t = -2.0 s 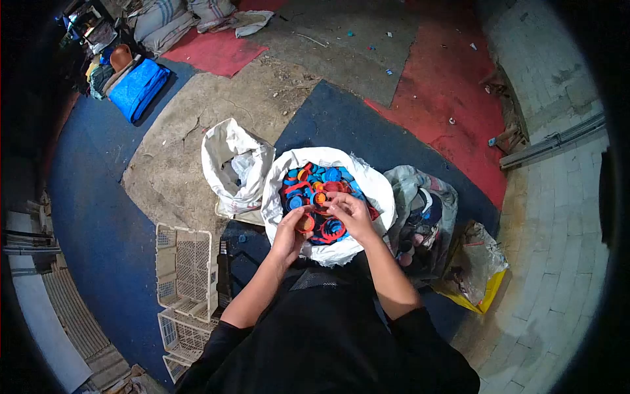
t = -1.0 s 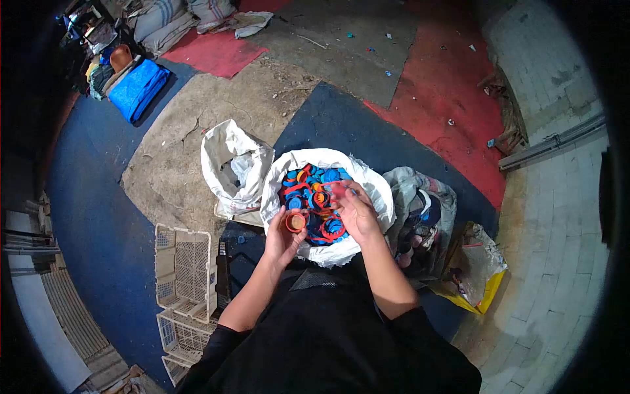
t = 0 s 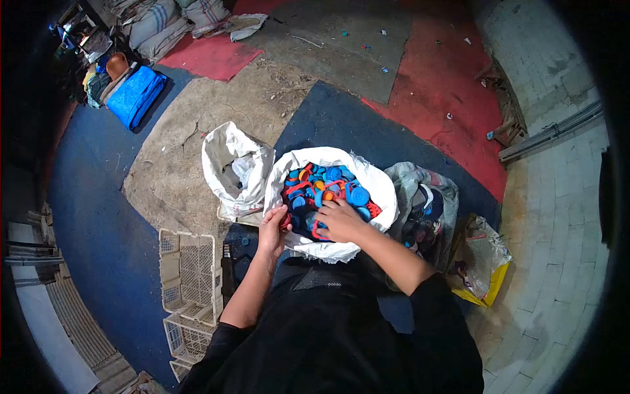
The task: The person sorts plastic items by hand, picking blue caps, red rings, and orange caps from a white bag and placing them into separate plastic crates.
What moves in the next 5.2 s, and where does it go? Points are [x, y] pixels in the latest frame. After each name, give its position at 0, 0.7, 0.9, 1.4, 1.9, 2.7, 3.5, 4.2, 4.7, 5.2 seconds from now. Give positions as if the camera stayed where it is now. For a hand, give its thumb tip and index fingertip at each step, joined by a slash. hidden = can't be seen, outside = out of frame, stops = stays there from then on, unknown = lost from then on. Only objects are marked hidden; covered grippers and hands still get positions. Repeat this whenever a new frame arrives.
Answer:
handful of red bottle caps: [285, 223] [285, 225] [285, 224] [287, 223] [316, 224] [292, 234] [291, 226] stops
red bottle cap: hidden hidden hidden [333, 196] [346, 205] hidden hidden hidden hidden hidden
red bottle cap: hidden hidden hidden hidden hidden hidden hidden hidden [340, 186] [343, 202]
tangle of red plastic rings: [320, 226] [315, 214] [314, 214] [316, 214] [316, 214] [323, 216] [296, 200] [293, 197] stops
left hand: [284, 208]/[285, 209] [286, 213]/[287, 215] [286, 212]/[287, 214] [278, 210]/[290, 212] [303, 210]/[322, 211] [294, 224]/[294, 221] [281, 215]/[295, 216] stops
right hand: [321, 233]/[318, 219] [337, 216]/[335, 202] [340, 211]/[332, 200] [332, 206]/[334, 190] [357, 208]/[342, 200] [345, 230]/[350, 209] [336, 231]/[343, 212] [355, 203]/[347, 196] [343, 188]/[343, 184] [345, 201]/[343, 193]

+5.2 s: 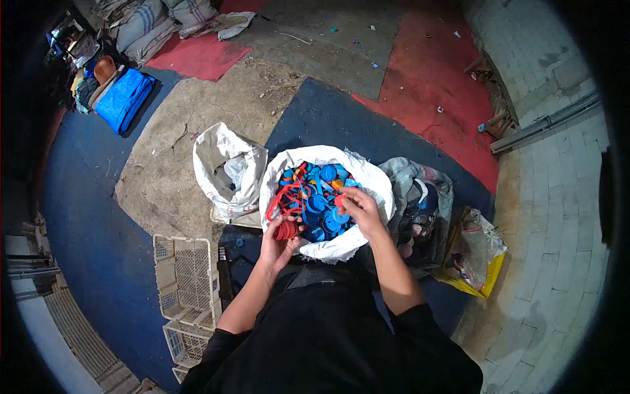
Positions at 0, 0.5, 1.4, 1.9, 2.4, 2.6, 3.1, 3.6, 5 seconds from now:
handful of red bottle caps: [286, 230] [306, 223] [311, 228] [315, 226] [278, 259] [270, 277] [249, 320] [228, 303] [196, 278]
red bottle cap: [340, 201] [354, 206] [313, 230] hidden hidden hidden hidden hidden hidden
left hand: [279, 216]/[292, 219] [305, 208]/[317, 214] [302, 211]/[319, 218] [286, 221]/[306, 219] [262, 288]/[260, 285] [252, 321]/[250, 316] [224, 372]/[222, 368] [191, 349]/[193, 345] [218, 316]/[221, 309]
right hand: [343, 201]/[340, 192] [358, 198]/[355, 199] [313, 237]/[313, 222] [319, 223]/[308, 215] [270, 280]/[260, 276] [260, 313]/[250, 310] [230, 360]/[222, 358] [197, 345]/[193, 339] [306, 263]/[305, 250]

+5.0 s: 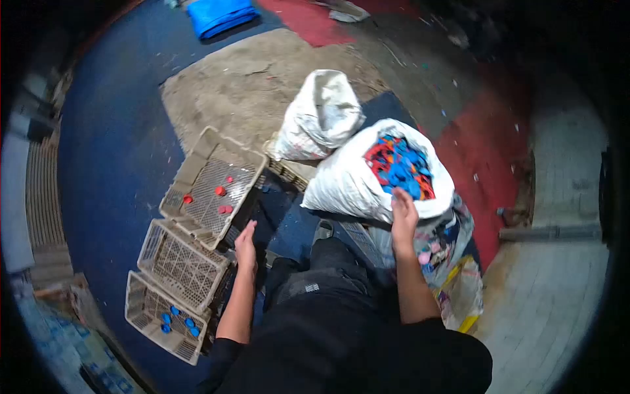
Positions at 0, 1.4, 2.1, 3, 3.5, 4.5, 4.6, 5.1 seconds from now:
tangle of red plastic rings: [380, 160] [392, 164] [395, 154] [394, 157] [410, 151] [407, 159] [404, 156] [397, 155]
handful of orange bottle caps: hidden hidden hidden hidden [416, 176] [369, 174] [367, 174] [361, 172]
left hand: [251, 227]/[255, 222] [385, 210]/[388, 204] [384, 203]/[386, 201] [379, 206]/[382, 203] [385, 201]/[387, 198] [370, 159]/[372, 167] [369, 156]/[369, 163] [362, 152]/[363, 160]
right hand: [393, 202]/[396, 191] [396, 189]/[396, 183] [389, 184]/[387, 180] [385, 190]/[387, 185] [423, 180]/[414, 170] [403, 176]/[409, 178] [393, 172]/[393, 169] [398, 182]/[398, 183]

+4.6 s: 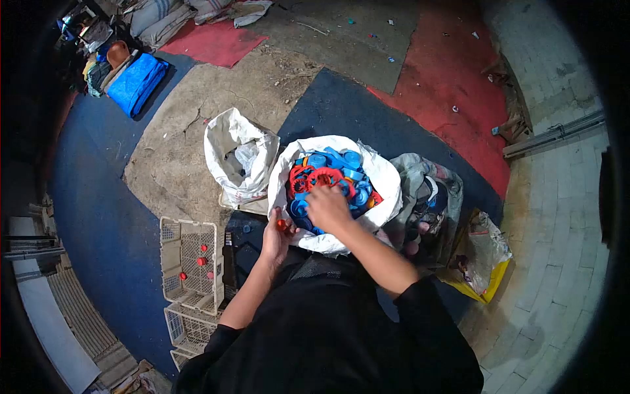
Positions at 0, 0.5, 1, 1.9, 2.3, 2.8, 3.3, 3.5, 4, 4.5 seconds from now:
handful of orange bottle caps: [282, 225] [277, 225] [276, 224] [276, 224] [289, 216] [312, 219] [286, 215] [297, 211] [307, 222] [320, 219]
orange bottle cap: hidden hidden hidden [296, 211] [320, 208] [313, 218] hidden hidden hidden hidden
left hand: [273, 209]/[284, 208] [264, 209]/[278, 206] [264, 208]/[280, 204] [262, 207]/[282, 205] [276, 200]/[297, 203] [297, 198]/[323, 206] [279, 196]/[287, 207] [292, 189]/[302, 202] [311, 205]/[320, 206] [324, 200]/[334, 200]
right hand: [308, 209]/[311, 204] [322, 214]/[326, 212] [303, 200]/[302, 189] [298, 216]/[298, 210] [318, 218]/[318, 214] [325, 220]/[321, 208] [335, 204]/[344, 181] [307, 235]/[306, 218] [354, 214]/[359, 201] [342, 206]/[339, 195]

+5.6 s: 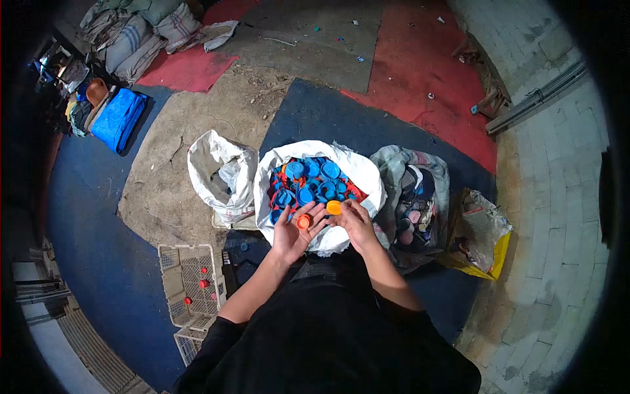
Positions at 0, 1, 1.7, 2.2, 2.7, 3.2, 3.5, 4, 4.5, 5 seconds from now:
handful of orange bottle caps: [304, 221] [292, 228] [297, 229] [282, 225] [284, 221] [278, 208] [268, 212] [274, 212] [296, 207] [271, 220]
yellow-orange bottle cap: [334, 207] [316, 208] [298, 227] [282, 227] [284, 222] hidden hidden hidden hidden hidden
orange bottle cap: hidden hidden hidden hidden hidden hidden [295, 176] [293, 187] [305, 195] hidden
left hand: [288, 204]/[314, 202] [285, 224]/[293, 215] [283, 208]/[303, 209] [272, 210]/[287, 208] [282, 211]/[281, 204] [283, 203]/[283, 201] [266, 205]/[268, 202] [261, 203]/[275, 198] [277, 192]/[299, 189] [261, 201]/[271, 215]
right hand: [344, 205]/[337, 207] [316, 218]/[314, 203] [303, 238]/[297, 217] [319, 223]/[325, 208] [323, 217]/[325, 205] [302, 217]/[306, 207] [300, 180]/[298, 175] [297, 194]/[298, 189] [308, 202]/[313, 192] [333, 211]/[337, 206]

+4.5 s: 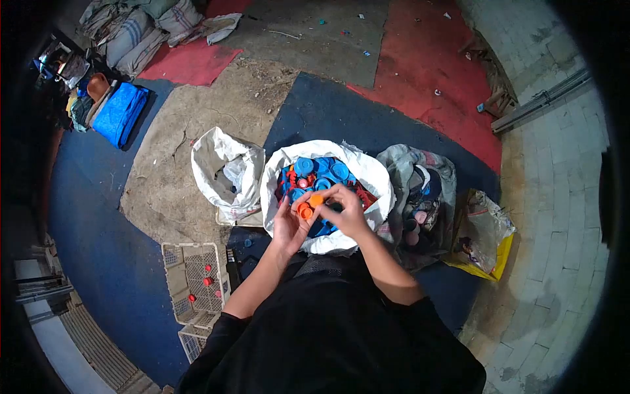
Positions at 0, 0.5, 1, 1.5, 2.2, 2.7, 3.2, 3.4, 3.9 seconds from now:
handful of orange bottle caps: [305, 211] [280, 223] [277, 228] [279, 226] [280, 226] [290, 229] [283, 230] [284, 231] [290, 230]
left hand: [285, 196]/[309, 192] [269, 204]/[279, 218] [268, 208]/[275, 222] [269, 208]/[277, 222] [269, 207]/[278, 222] [280, 210]/[292, 222] [272, 212]/[282, 223] [275, 213]/[283, 225] [281, 211]/[289, 224]
right hand: [319, 207]/[323, 197] [342, 214]/[346, 208] [343, 211]/[341, 207] [342, 211]/[339, 202] [343, 196]/[344, 193] [348, 195]/[349, 192] [340, 200]/[345, 196] [340, 210]/[345, 200] [349, 200]/[349, 197]

